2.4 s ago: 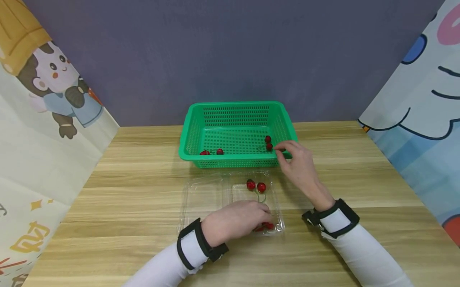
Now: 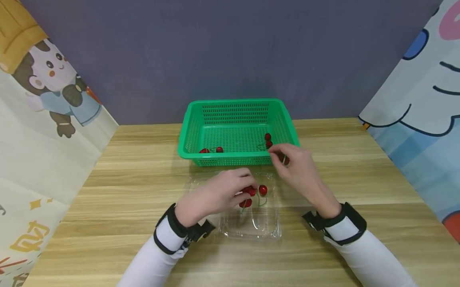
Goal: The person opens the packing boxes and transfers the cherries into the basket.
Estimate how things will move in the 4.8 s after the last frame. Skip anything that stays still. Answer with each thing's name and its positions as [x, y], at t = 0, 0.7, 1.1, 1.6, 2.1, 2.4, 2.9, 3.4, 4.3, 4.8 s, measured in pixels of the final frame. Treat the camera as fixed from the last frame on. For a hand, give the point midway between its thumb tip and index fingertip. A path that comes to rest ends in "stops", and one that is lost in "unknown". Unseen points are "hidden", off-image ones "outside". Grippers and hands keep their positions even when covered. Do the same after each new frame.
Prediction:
bunch of red cherries: [247, 197] [240, 171] [226, 146] [213, 137] [206, 141] [205, 144] [205, 147] stops
pair of red cherries: [258, 191] [256, 188] [255, 188] [255, 188] [255, 191] [255, 191] [254, 190] [256, 185] [277, 139] [279, 138]
left hand: [256, 196] [245, 170] [230, 146] [218, 137] [212, 138] [209, 140] [207, 146] [206, 150] [208, 156] [208, 157]
right hand: [273, 156] [255, 188] [254, 191] [254, 193] [254, 194] [253, 194] [251, 194] [250, 185] [279, 135] [281, 135]

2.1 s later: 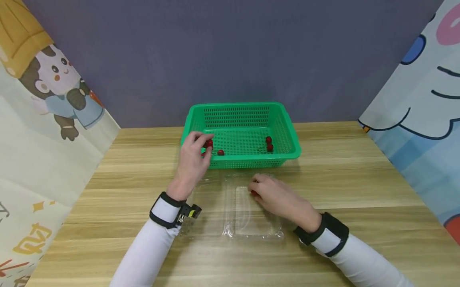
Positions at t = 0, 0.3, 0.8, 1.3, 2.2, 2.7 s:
pair of red cherries: [256, 193] [255, 193] [255, 192] [257, 186] [277, 142] [279, 141]
left hand: [213, 141] [211, 143] [208, 148] [207, 153] [209, 158] [209, 159]
right hand: [254, 196] [253, 196] [251, 196] [251, 188] [279, 138] [281, 138]

